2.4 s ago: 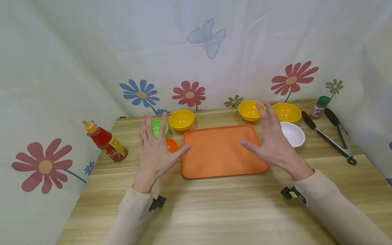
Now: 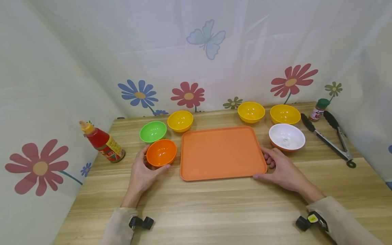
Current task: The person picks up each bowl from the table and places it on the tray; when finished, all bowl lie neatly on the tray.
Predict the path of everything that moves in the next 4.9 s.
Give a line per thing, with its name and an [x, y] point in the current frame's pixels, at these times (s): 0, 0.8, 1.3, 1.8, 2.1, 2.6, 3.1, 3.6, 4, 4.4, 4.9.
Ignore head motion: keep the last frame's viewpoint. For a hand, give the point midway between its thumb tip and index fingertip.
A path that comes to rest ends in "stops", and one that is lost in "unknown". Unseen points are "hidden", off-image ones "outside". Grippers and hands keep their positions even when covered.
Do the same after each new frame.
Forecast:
orange bowl: [162, 154] [166, 149] [178, 141] [193, 130] [203, 127] [221, 124] [238, 126] [243, 129] [245, 131] stops
left hand: [156, 153] [162, 150] [173, 140] [187, 131] [196, 127] [214, 124] [231, 126] [237, 128] [237, 130] [234, 130] [223, 121]

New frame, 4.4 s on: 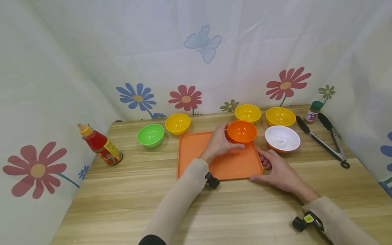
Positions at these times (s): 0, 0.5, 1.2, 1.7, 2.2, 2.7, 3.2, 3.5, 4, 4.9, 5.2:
green bowl: [151, 135] [151, 135] [151, 135] [151, 135] [151, 135] [151, 135] [151, 135] [149, 131] [156, 121] [187, 113] [195, 113]
left hand: [231, 131] [220, 123] [170, 117] [144, 121] [144, 130] [145, 135] [147, 135] [146, 132] [152, 121] [182, 115] [189, 114]

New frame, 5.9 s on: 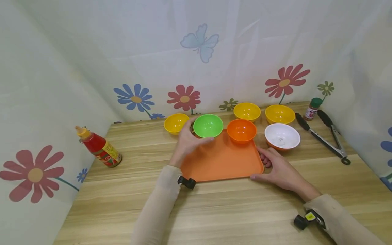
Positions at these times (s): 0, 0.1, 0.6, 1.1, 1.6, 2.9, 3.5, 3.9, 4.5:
left hand: [202, 126] [204, 128] [205, 132] [206, 133] [205, 131] [167, 108] [162, 117] [164, 122] [169, 124]

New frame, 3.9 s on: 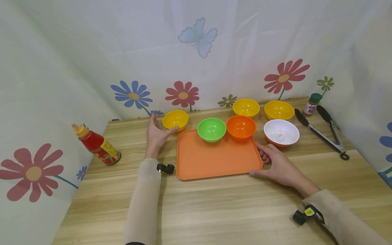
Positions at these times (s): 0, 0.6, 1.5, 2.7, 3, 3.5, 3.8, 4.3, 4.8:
yellow bowl: [175, 121] [176, 120] [174, 120] [174, 115] [173, 115] [174, 122] [178, 128] [182, 132] [184, 133]
left hand: [163, 119] [168, 121] [169, 121] [168, 115] [168, 116] [169, 123] [173, 128] [176, 132] [178, 133]

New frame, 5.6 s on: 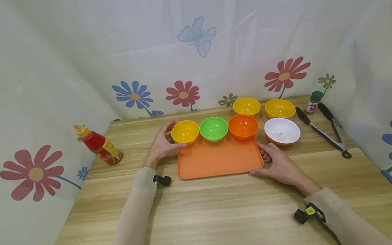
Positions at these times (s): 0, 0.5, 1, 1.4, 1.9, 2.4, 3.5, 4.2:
left hand: [177, 131] [173, 123] [168, 130] [168, 148] [175, 158] [180, 162] stops
right hand: [248, 156] [248, 156] [248, 156] [248, 155] [250, 155] [255, 147] [285, 128] [279, 131]

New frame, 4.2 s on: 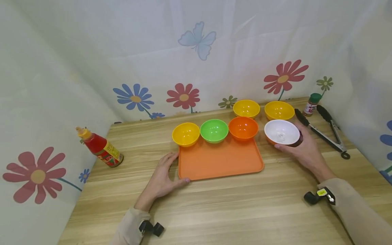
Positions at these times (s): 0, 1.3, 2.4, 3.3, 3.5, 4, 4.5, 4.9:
white bowl with orange outside: [282, 133] [276, 125] [223, 132] [189, 153] [189, 157] [188, 163] stops
right hand: [279, 132] [273, 126] [221, 134] [189, 153] [188, 157] [187, 162] [187, 162] [189, 158]

